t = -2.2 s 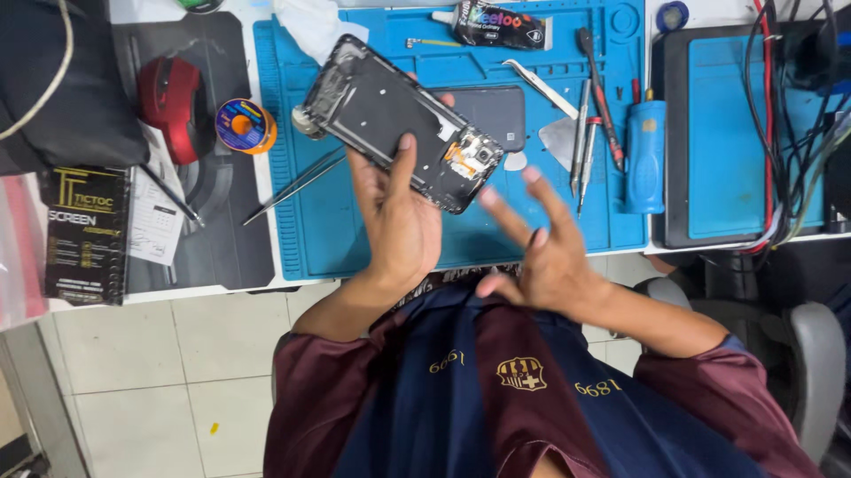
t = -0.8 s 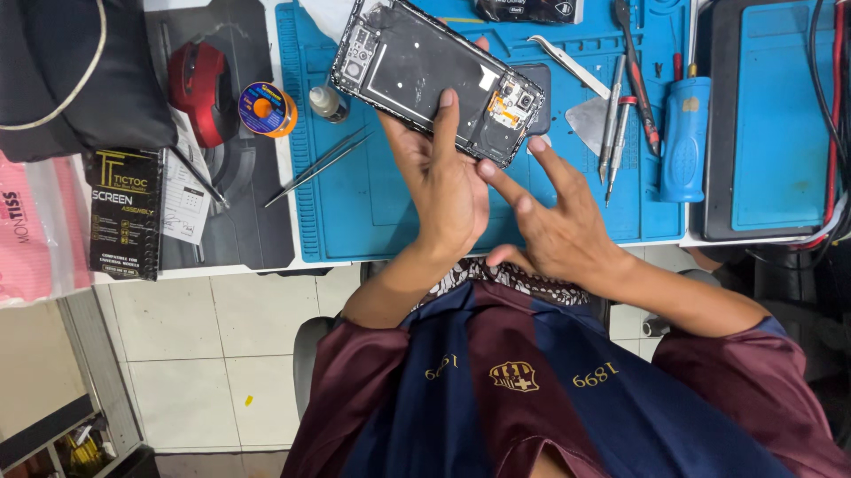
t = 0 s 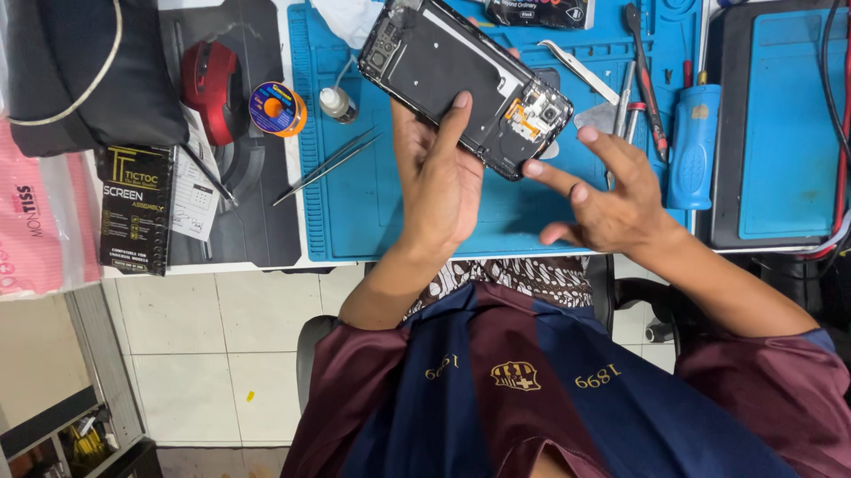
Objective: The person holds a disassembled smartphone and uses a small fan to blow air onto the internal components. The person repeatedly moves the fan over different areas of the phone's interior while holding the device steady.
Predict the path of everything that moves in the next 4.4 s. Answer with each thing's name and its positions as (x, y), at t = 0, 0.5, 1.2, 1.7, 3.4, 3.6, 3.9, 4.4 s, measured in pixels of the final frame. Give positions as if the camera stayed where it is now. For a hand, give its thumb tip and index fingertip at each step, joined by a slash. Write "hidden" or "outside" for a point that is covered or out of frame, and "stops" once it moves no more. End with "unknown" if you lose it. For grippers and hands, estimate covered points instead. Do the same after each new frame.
disassembled black smartphone: (465, 84) (458, 100) (485, 179) (485, 176) (492, 172) stops
left hand: (464, 99)/(436, 57) (464, 120)/(443, 56) (513, 169)/(514, 147) (504, 185)/(510, 129) unknown
right hand: (530, 238)/(573, 180) (587, 176)/(651, 103) (652, 92)/(643, 113) (619, 50)/(602, 51) (584, 192)/(514, 103) (603, 155)/(599, 141) (671, 141)/(689, 151) (679, 133)/(681, 133)

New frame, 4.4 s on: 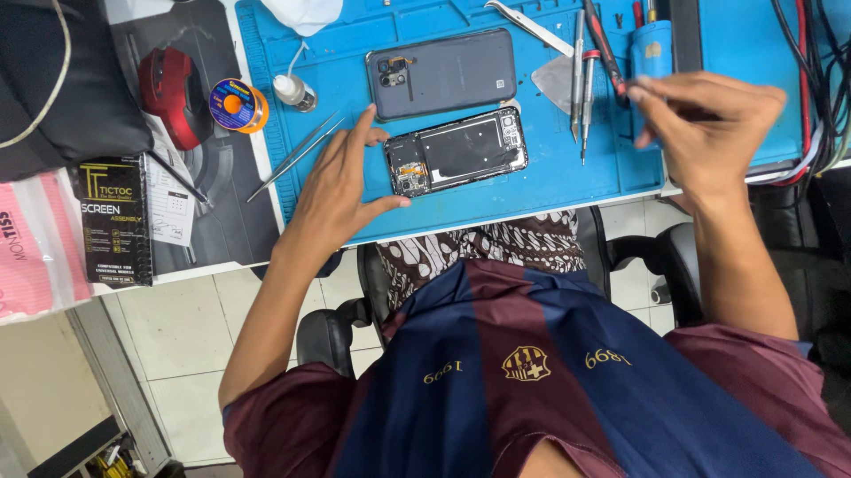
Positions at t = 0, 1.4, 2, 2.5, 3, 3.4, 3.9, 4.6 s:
disassembled black smartphone: (456, 153) (497, 137) (455, 142) (473, 144) (450, 140) (456, 145) stops
small green and black fan: hidden hidden hidden hidden (561, 60) (561, 82) (560, 72) (545, 42)
left hand: (409, 212)/(365, 106) (504, 193)/(456, 83) (390, 96)/(450, 57) (421, 93)/(489, 66) (393, 95)/(460, 69) (398, 97)/(464, 66) (399, 96)/(466, 75) (400, 96)/(471, 78)

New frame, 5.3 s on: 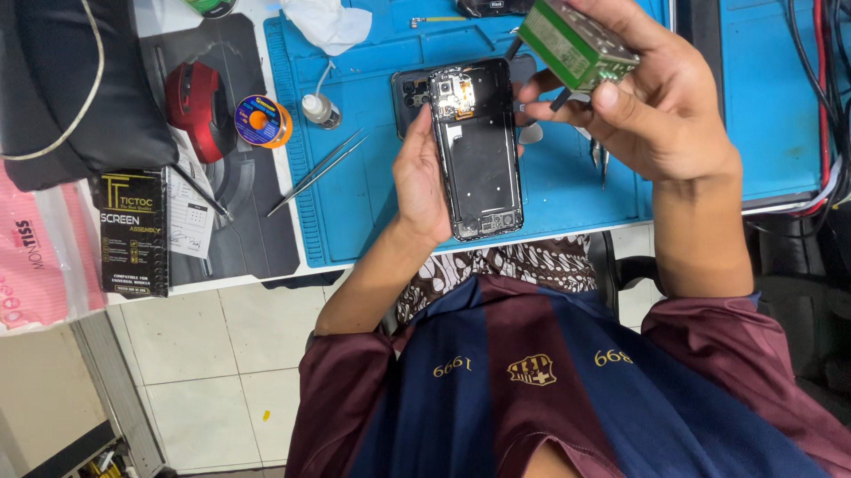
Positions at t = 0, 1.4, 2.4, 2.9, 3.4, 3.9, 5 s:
disassembled black smartphone: (476, 150) (482, 152) (485, 142) (489, 144) (486, 144) (488, 150) (506, 166)
small green and black fan: (576, 48) (569, 44) (579, 28) (561, 40) (551, 47) (566, 43) (563, 66)
left hand: (423, 106)/(492, 97) (432, 109)/(505, 97) (434, 103)/(505, 92) (439, 106)/(510, 100) (436, 109)/(507, 102) (440, 112)/(510, 104) (459, 125)/(526, 125)
right hand: (604, 96)/(570, 2) (576, 93)/outside (585, 88)/outside (541, 93)/outside (534, 111)/outside (547, 103)/outside (541, 119)/outside

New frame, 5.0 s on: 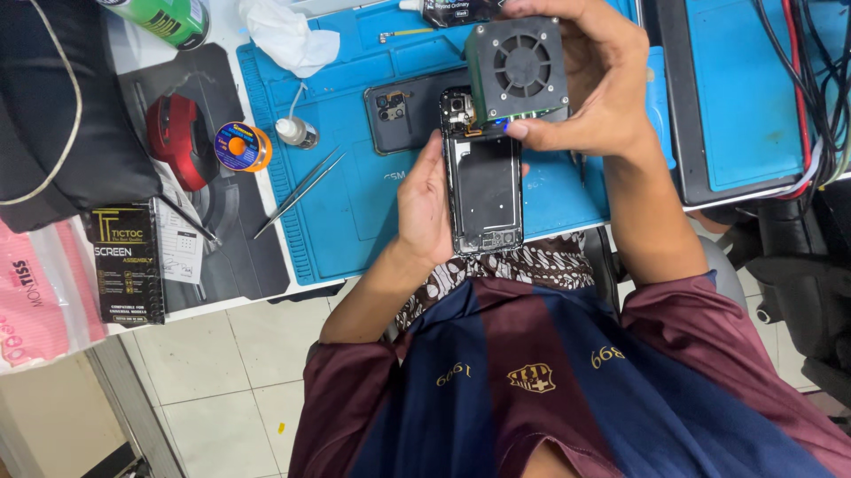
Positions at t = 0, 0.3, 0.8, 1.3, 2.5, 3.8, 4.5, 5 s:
disassembled black smartphone: (483, 169) (480, 161) (483, 163) (483, 163) (478, 163) (470, 138) (470, 132) (474, 132)
small green and black fan: (517, 70) (515, 71) (519, 63) (519, 62) (511, 86) (532, 53) (538, 65) (525, 94)
left hand: (433, 132)/(499, 126) (429, 127)/(499, 120) (432, 127)/(503, 120) (433, 126)/(502, 119) (427, 129)/(494, 124) (421, 128)/(486, 105) (420, 126)/(488, 106) (425, 129)/(493, 117)
right hand: (501, 124)/outside (499, 123)/outside (507, 117)/outside (509, 118)/(521, 1) (504, 149)/(509, 43) (528, 109)/(520, 18) (534, 124)/(528, 30) (526, 148)/(516, 59)

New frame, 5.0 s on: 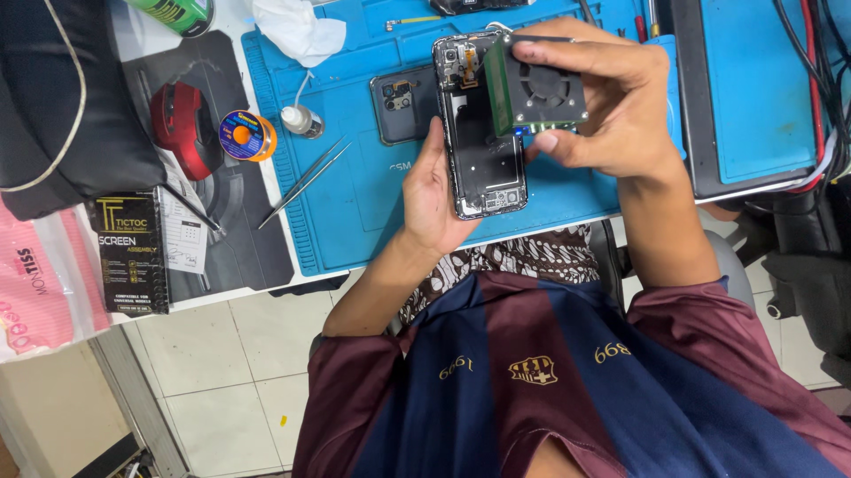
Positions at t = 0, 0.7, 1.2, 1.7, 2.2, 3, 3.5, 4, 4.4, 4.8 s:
small green and black fan: (536, 85) (544, 76) (544, 75) (548, 68) (547, 61) (524, 82) (489, 162) (495, 139) (519, 59) (492, 136)
left hand: (431, 122)/(500, 111) (433, 118)/(504, 104) (434, 118)/(505, 103) (434, 117)/(504, 105) (432, 118)/(511, 117) (435, 126)/(488, 118) (437, 126)/(494, 110) (436, 127)/(492, 111) (435, 124)/(498, 116) (432, 128)/(483, 116)
right hand: (536, 140)/(527, 50) (545, 132)/(536, 38) (543, 131)/(537, 36) (549, 125)/(548, 29) (541, 120)/(553, 13) (515, 144)/(538, 22) (506, 201)/(486, 80) (505, 188)/(498, 63) (511, 115)/(545, 8) (505, 181)/(507, 38)

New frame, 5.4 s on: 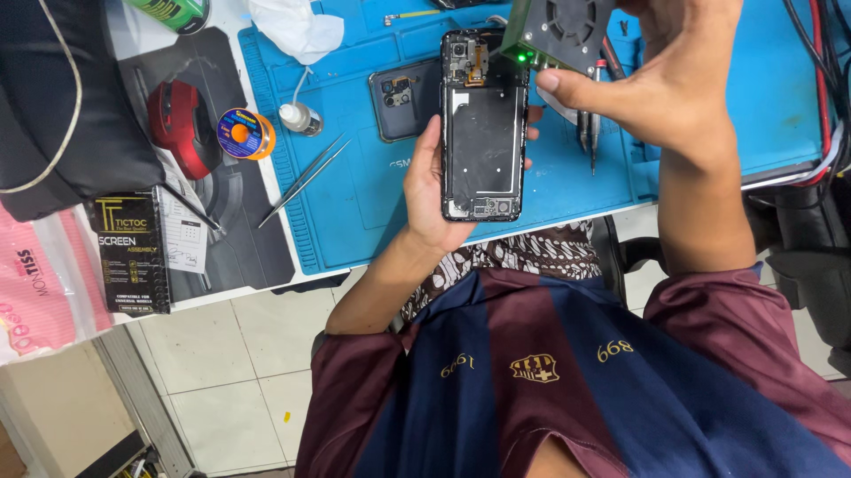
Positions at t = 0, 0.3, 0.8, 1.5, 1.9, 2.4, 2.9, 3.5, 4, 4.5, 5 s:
disassembled black smartphone: (483, 126) (484, 125) (485, 128) (479, 125) (477, 124) (481, 125) (482, 126) (475, 122) (470, 118) (466, 114) (482, 122)
small green and black fan: (558, 24) (565, 46) (598, 213) (569, 224) (566, 244) (573, 234) (573, 213) (583, 246) (585, 109) (593, 96) (545, 193)
left hand: (433, 113)/(507, 103) (433, 113)/(508, 107) (434, 114)/(510, 106) (431, 116)/(502, 102) (428, 114)/(500, 99) (432, 114)/(506, 104) (433, 115)/(506, 104) (427, 113)/(496, 96) (420, 111)/(490, 93) (417, 112)/(482, 93) (440, 124)/(503, 105)
right hand: (561, 81)/outside (568, 107)/(614, 10) (628, 239)/(557, 129) (566, 265)/(507, 171) (567, 281)/(503, 195) (571, 270)/(506, 192) (571, 257)/(525, 160) (591, 275)/(536, 207) (573, 169)/(622, 16) (576, 164)/(631, 12) (559, 239)/(545, 92)

